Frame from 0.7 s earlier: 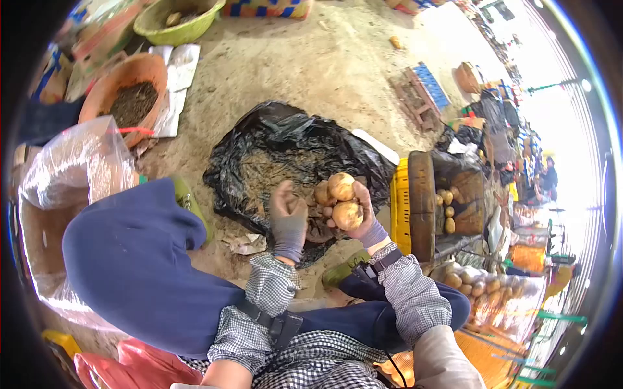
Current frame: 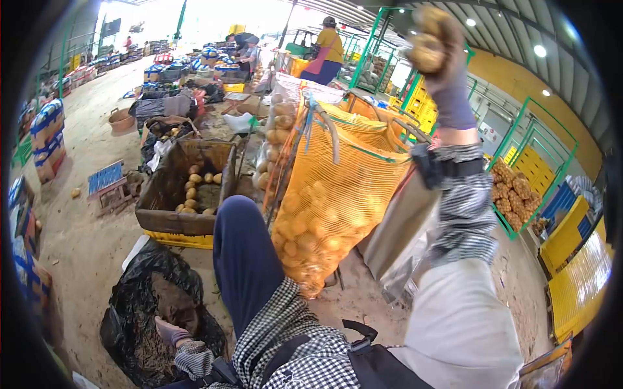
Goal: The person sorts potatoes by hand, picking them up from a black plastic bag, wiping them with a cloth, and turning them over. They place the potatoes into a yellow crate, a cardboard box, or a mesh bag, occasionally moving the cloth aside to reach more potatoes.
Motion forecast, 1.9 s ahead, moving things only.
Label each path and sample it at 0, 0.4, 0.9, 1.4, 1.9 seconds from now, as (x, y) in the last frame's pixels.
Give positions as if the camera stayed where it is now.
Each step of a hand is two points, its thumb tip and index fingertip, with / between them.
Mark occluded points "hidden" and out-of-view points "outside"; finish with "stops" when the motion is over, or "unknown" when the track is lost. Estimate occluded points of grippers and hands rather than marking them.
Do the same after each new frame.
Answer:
dirty brown cloth: (175, 302) (175, 302) (175, 302) (120, 290) (56, 248)
left hand: (155, 316)/(160, 317) (182, 325)/(188, 326) (187, 349)/(192, 348) (167, 365)/(169, 386) (170, 367)/(165, 385)
right hand: (452, 23)/(427, 17) (388, 101)/(397, 77) (171, 317)/(148, 311) (104, 261)/(103, 263) (68, 217)/(72, 224)

